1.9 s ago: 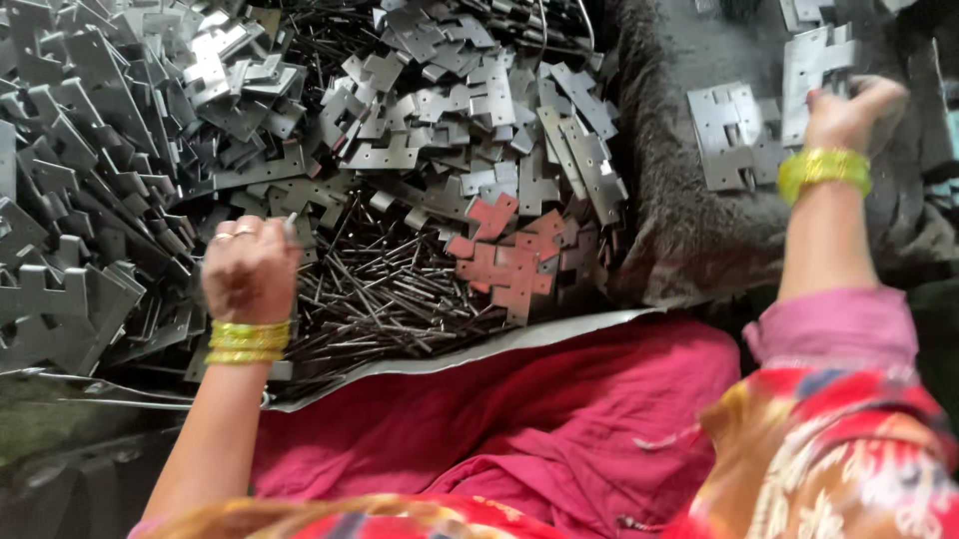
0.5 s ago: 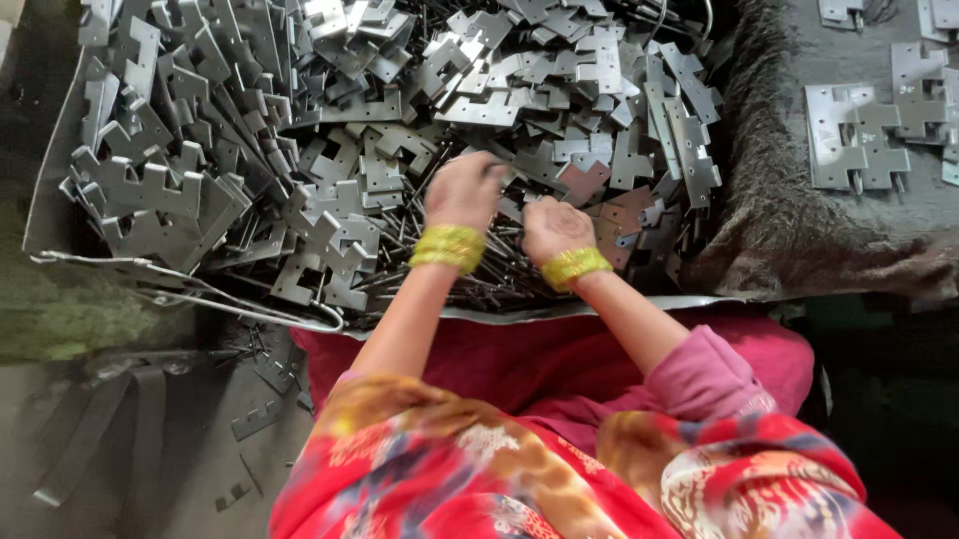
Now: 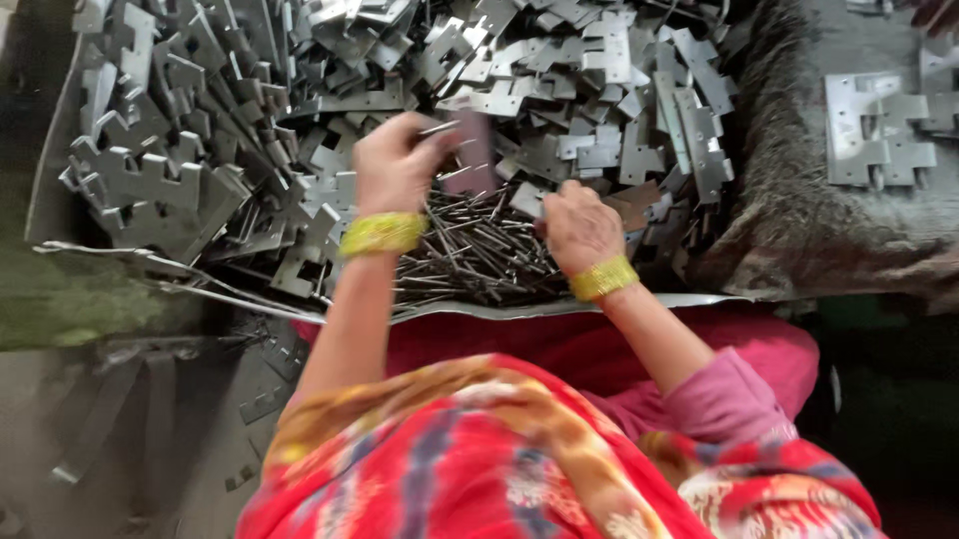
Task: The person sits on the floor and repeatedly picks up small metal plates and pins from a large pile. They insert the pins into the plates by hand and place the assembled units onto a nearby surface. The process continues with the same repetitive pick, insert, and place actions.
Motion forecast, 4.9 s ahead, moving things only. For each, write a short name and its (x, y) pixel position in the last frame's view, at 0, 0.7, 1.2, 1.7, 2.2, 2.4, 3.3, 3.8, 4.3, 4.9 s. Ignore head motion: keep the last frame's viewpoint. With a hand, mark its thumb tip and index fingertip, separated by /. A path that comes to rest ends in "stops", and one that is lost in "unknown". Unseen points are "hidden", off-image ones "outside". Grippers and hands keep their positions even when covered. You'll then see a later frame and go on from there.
notched steel hinge plate: (542, 207) (702, 191) (612, 240) (501, 285) (734, 164) (908, 93) hidden hidden hidden hidden
notched steel hinge plate: (470, 150) (479, 231) (595, 255) (502, 288) (734, 164) (908, 93) hidden hidden hidden hidden
notched steel hinge plate: hidden hidden hidden hidden hidden (366, 162) (519, 272) (491, 225) (682, 224) (547, 286)
thin steel pin: hidden hidden hidden hidden hidden hidden hidden hidden (635, 226) (535, 289)
left hand: (449, 145)/(447, 147) (458, 211)/(454, 202) (583, 221)/(577, 200) (478, 294)/(484, 281) (372, 162)/(330, 152) (369, 161)/(338, 160) (515, 270)/(514, 258) (424, 185)/(431, 169) (550, 144)/(551, 144) (411, 220)/(403, 204)
right hand: (545, 224)/(551, 218) (667, 176)/(665, 176) (614, 221)/(583, 218) (518, 263)/(525, 222) (734, 192)/(752, 183) (883, 121)/(941, 117) (545, 231)/(520, 220) (490, 223)/(509, 225) (678, 238)/(673, 226) (547, 252)/(536, 239)

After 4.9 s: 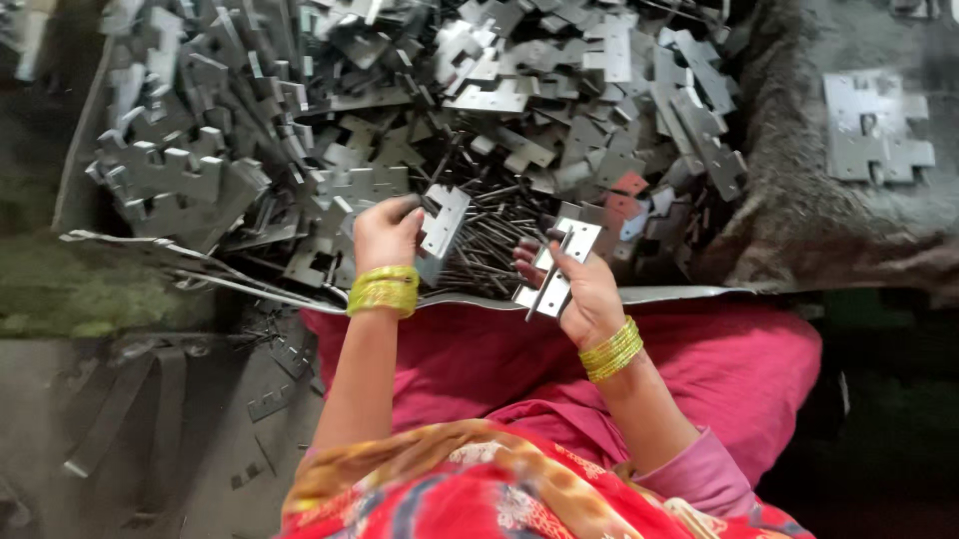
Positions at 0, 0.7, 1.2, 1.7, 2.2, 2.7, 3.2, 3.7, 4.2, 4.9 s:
notched steel hinge plate: (562, 264) (534, 268) (564, 312) (836, 217) (856, 179) (826, 121) (826, 121) (826, 121) (826, 121) hidden
notched steel hinge plate: (439, 232) (542, 277) (564, 318) (837, 217) (856, 179) (830, 121) (830, 121) (830, 121) (830, 121) hidden
notched steel hinge plate: hidden (434, 249) (434, 249) (458, 246) (474, 203) (529, 279) (480, 198) (656, 256) (563, 263) (518, 266)
notched steel hinge plate: hidden hidden hidden hidden hidden hidden hidden hidden (461, 207) (541, 268)
thin steel pin: hidden hidden hidden hidden hidden hidden hidden (655, 228) (556, 252) (516, 260)
left hand: (428, 212)/(421, 197) (528, 293)/(510, 262) (535, 308)/(549, 282) (417, 285)/(420, 252) (437, 209)/(434, 194) (498, 268)/(501, 260) (375, 268)/(377, 258) (508, 154)/(491, 156) (441, 190)/(439, 173) (512, 276)/(498, 254)
right hand: (557, 245)/(547, 234) (555, 246)/(544, 239) (581, 293)/(584, 253) (788, 237)/(808, 215) (824, 192)/(844, 178) (555, 294)/(545, 267) (475, 195)/(480, 200) (647, 226)/(636, 223) (569, 230)/(550, 226) (541, 243)/(531, 230)

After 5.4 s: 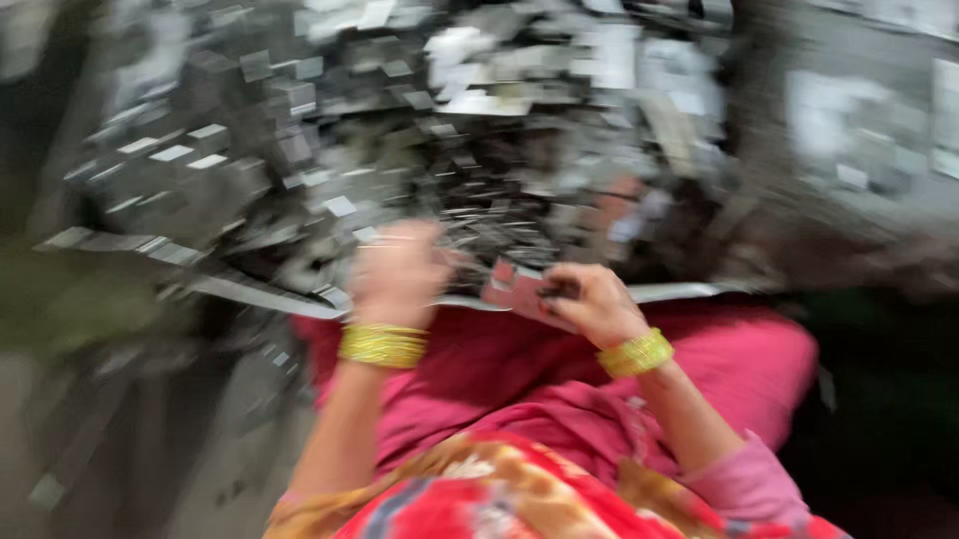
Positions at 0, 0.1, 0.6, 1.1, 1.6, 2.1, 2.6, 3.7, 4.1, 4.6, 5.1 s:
notched steel hinge plate: (524, 292) (565, 270) (930, 197) hidden hidden hidden hidden hidden hidden hidden hidden
notched steel hinge plate: (524, 292) (565, 270) (930, 197) hidden hidden hidden hidden hidden hidden hidden hidden
notched steel hinge plate: hidden hidden (443, 225) (534, 233) (504, 147) (623, 170) (750, 264) (483, 308) (724, 204) (893, 58) hidden
notched steel hinge plate: hidden hidden hidden hidden hidden hidden (630, 236) (484, 312) (724, 204) (893, 58) hidden
notched steel hinge plate: hidden hidden hidden hidden hidden hidden (361, 202) (361, 202) (361, 202) (366, 222) (389, 209)
thin steel pin: hidden hidden hidden hidden hidden hidden (717, 271) (479, 300) hidden hidden hidden
left hand: (448, 260)/(432, 248) (408, 250)/(383, 239) (400, 235)/(399, 214) (498, 266)/(494, 244) (471, 278)/(457, 256) (528, 238)/(526, 231) (617, 217)/(621, 195) (459, 324)/(467, 304) (395, 215)/(369, 209) (381, 236)/(379, 210) (390, 212)/(398, 201)
right hand: (547, 301)/(543, 280) (589, 282)/(587, 265) (920, 204)/outside (909, 148)/(942, 134) (508, 170)/(502, 169) (635, 189)/(641, 183) (763, 234)/(750, 222) (504, 298)/(503, 260) (743, 220)/(747, 211) (915, 70)/outside (738, 214)/(746, 202)

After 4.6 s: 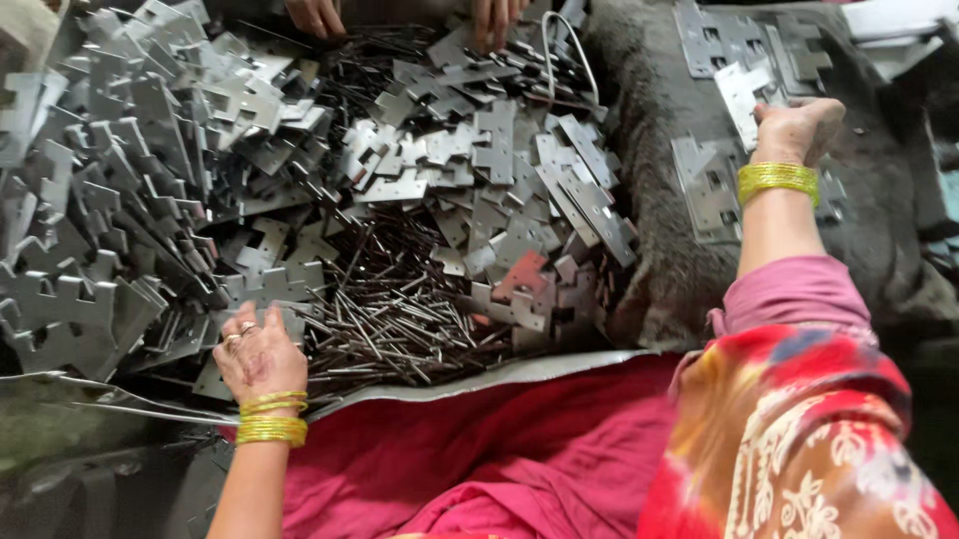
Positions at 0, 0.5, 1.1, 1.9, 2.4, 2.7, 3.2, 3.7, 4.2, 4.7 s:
notched steel hinge plate: (270, 317) (293, 301) (415, 347) (696, 320) (546, 367) (463, 373) (406, 378) (496, 332) (738, 129) hidden
notched steel hinge plate: hidden hidden hidden hidden (447, 276) (400, 340) (409, 384) (494, 334) (738, 129) hidden
notched steel hinge plate: hidden hidden hidden hidden hidden hidden hidden hidden (252, 330) (288, 315)
thin steel pin: hidden hidden hidden hidden (533, 383) (451, 387) (381, 394) hidden hidden hidden
left hand: (283, 333)/(278, 307) (289, 308)/(296, 295) (383, 398)/(377, 380) (504, 277)/(495, 266) (424, 294)/(416, 254) (390, 370)/(381, 335) (392, 424)/(364, 382) (304, 334)/(279, 329) (288, 357)/(240, 342) (273, 324)/(260, 301)
right hand: (769, 112)/(806, 108) (619, 276)/(624, 265) (405, 331)/(387, 313) (645, 312)/(642, 309) (540, 351)/(533, 335) (465, 349)/(449, 341) (401, 375)/(403, 347) (520, 349)/(516, 334) (734, 136)/(769, 133) (503, 315)/(483, 307)

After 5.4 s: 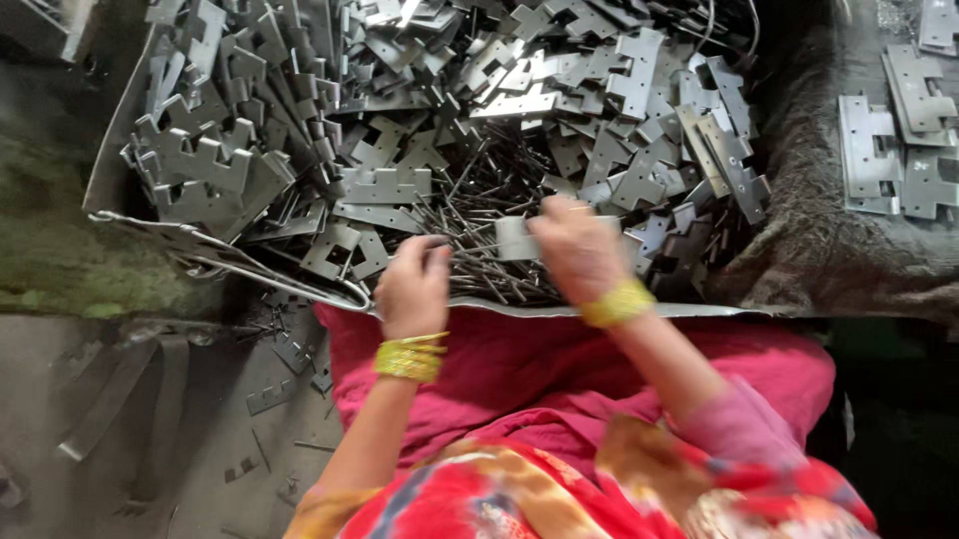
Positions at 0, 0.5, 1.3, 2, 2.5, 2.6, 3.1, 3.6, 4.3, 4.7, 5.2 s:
notched steel hinge plate: (547, 237) (747, 278) (468, 317) (467, 321) (564, 273) (602, 292) (624, 326) (638, 324) (625, 319) (579, 329) (536, 292)
notched steel hinge plate: hidden (554, 194) (156, 103) hidden hidden hidden hidden hidden hidden hidden hidden
notched steel hinge plate: hidden hidden hidden hidden hidden hidden hidden hidden (552, 194) (595, 324) (543, 299)
thin steel pin: hidden (702, 292) hidden hidden hidden hidden (606, 341) (626, 335) (609, 334) (568, 348) hidden
left hand: (447, 252)/(442, 243) (550, 223)/(552, 220) (134, 112)/(141, 116) (211, 21)/outside (348, 246)/(346, 242) (380, 229)/(384, 219) (397, 194)/(399, 186) (542, 214)/(560, 201) (536, 188)/(540, 186) (592, 280)/(606, 272) (527, 326)/(523, 312)
right hand: (553, 235)/(553, 241) (755, 248)/(742, 242) (485, 320)/(468, 296) (481, 331)/(466, 301) (544, 269)/(537, 258) (598, 268)/(586, 256) (624, 305)/(616, 293) (634, 306)/(625, 293) (625, 303)/(621, 289) (617, 279)/(577, 273) (539, 275)/(530, 272)

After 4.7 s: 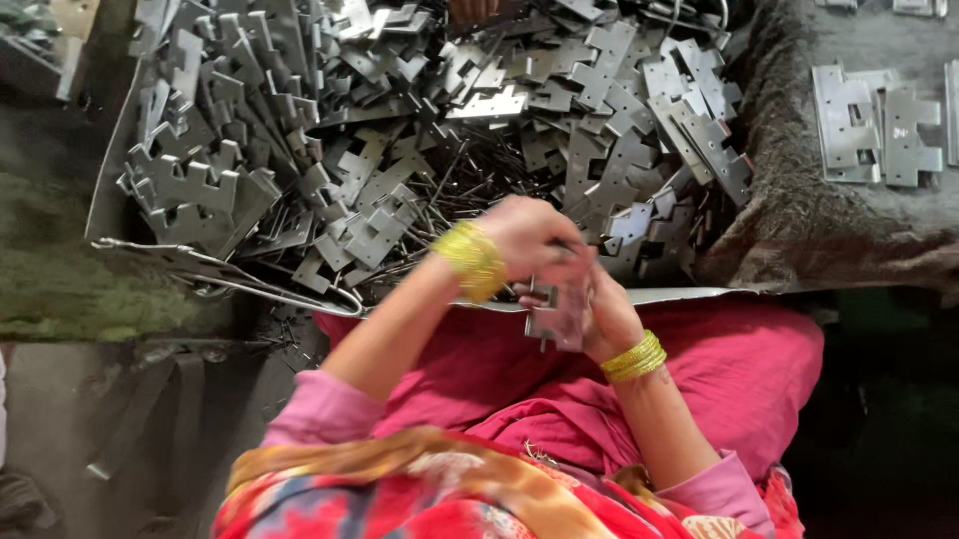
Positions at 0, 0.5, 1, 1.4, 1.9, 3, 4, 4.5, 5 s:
notched steel hinge plate: (554, 307) (511, 275) (535, 287) (814, 131) hidden hidden hidden hidden hidden
notched steel hinge plate: (566, 299) (518, 281) (535, 287) (814, 131) hidden hidden hidden hidden hidden
notched steel hinge plate: hidden hidden hidden (363, 232) (388, 268) (756, 266) (525, 319) (523, 277) (479, 319)
notched steel hinge plate: hidden hidden hidden hidden hidden (574, 158) (547, 298) (535, 286) (485, 332)
thin steel pin: hidden hidden hidden hidden hidden (719, 265) (520, 327) (515, 275) (471, 312)
left hand: (559, 256)/(573, 247) (503, 308)/(500, 296) (432, 250)/(435, 238) (367, 265)/(340, 240) (391, 256)/(391, 255) (571, 183)/(557, 187) (534, 255)/(551, 230) (511, 301)/(509, 283) (461, 333)/(460, 281)
right hand: (586, 254)/(548, 252) (512, 257)/(504, 256) (573, 302)/(563, 288) (791, 130)/(846, 115) (474, 286)/(467, 219) (750, 232)/(748, 232) (577, 251)/(514, 254) (533, 261)/(528, 246) (499, 334)/(488, 316)

